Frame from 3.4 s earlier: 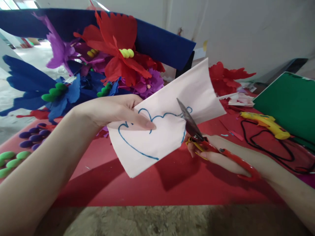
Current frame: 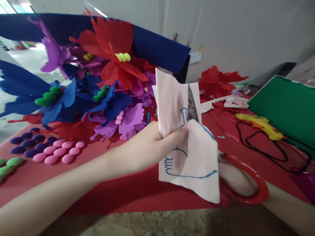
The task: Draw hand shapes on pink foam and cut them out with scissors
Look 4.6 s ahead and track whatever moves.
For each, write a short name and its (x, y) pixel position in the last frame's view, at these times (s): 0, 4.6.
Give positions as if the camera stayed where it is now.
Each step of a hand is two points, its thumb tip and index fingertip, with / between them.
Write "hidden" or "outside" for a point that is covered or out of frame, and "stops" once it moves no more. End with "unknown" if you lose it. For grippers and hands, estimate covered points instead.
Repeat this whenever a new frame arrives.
pale pink foam sheet with blue outline: (186, 143) (177, 140)
left hand: (190, 129)/(194, 143) (174, 110)/(168, 125)

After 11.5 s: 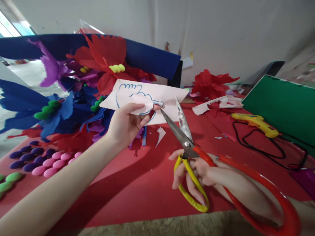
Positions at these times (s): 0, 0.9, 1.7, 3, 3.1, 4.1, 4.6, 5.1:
pale pink foam sheet with blue outline: (145, 99) (145, 101) (147, 105) (150, 110) (148, 110) (151, 114) (154, 112) (153, 110)
left hand: (143, 107)/(146, 107) (144, 109)/(144, 112) (149, 110)/(147, 115) (156, 119)/(157, 131) (157, 118)/(157, 131) (157, 121)/(156, 136) (157, 111)/(157, 121) (157, 108)/(151, 123)
right hand: (194, 176)/(175, 167) (188, 167)/(176, 170) (187, 163)/(176, 167) (185, 167)/(174, 157) (184, 168)/(174, 161) unknown

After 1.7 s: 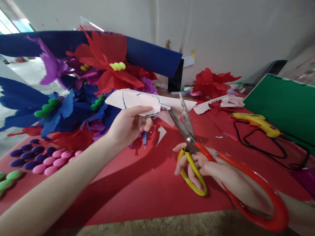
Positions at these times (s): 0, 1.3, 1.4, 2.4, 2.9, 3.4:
pale pink foam sheet with blue outline: (148, 104) (151, 108) (149, 108) (152, 112) (156, 110) (154, 108)
left hand: (150, 109)/(149, 114) (158, 117)/(159, 129) (158, 117)/(159, 130) (159, 119)/(158, 134) (158, 109)/(158, 120) (158, 106)/(152, 121)
right hand: (189, 162)/(178, 166) (187, 166)/(175, 156) (185, 167)/(175, 160) unknown

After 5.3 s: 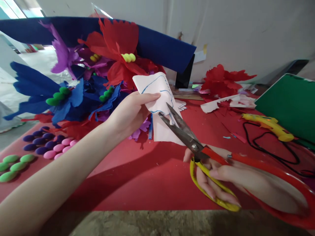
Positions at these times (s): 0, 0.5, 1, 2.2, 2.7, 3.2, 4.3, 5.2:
pale pink foam sheet with blue outline: (161, 105) (166, 102) (168, 101) (166, 99) (166, 99) (165, 100) (162, 96) (163, 103)
left hand: (160, 97)/(168, 97) (162, 97)/(166, 94) (164, 98)/(167, 100) (163, 96)/(161, 103) (163, 95)/(150, 111) (163, 96)/(151, 111) (168, 95)/(169, 93) (178, 111)/(177, 109)

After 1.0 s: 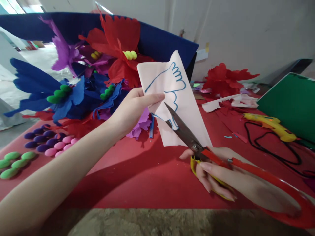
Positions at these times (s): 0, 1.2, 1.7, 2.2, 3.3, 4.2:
pale pink foam sheet with blue outline: (170, 100) (168, 97) (168, 97) (167, 98) (164, 94) (165, 101)
left hand: (166, 96)/(169, 99) (165, 94)/(163, 101) (165, 93)/(152, 109) (165, 94)/(152, 109) (170, 93)/(172, 91) (180, 110)/(179, 107)

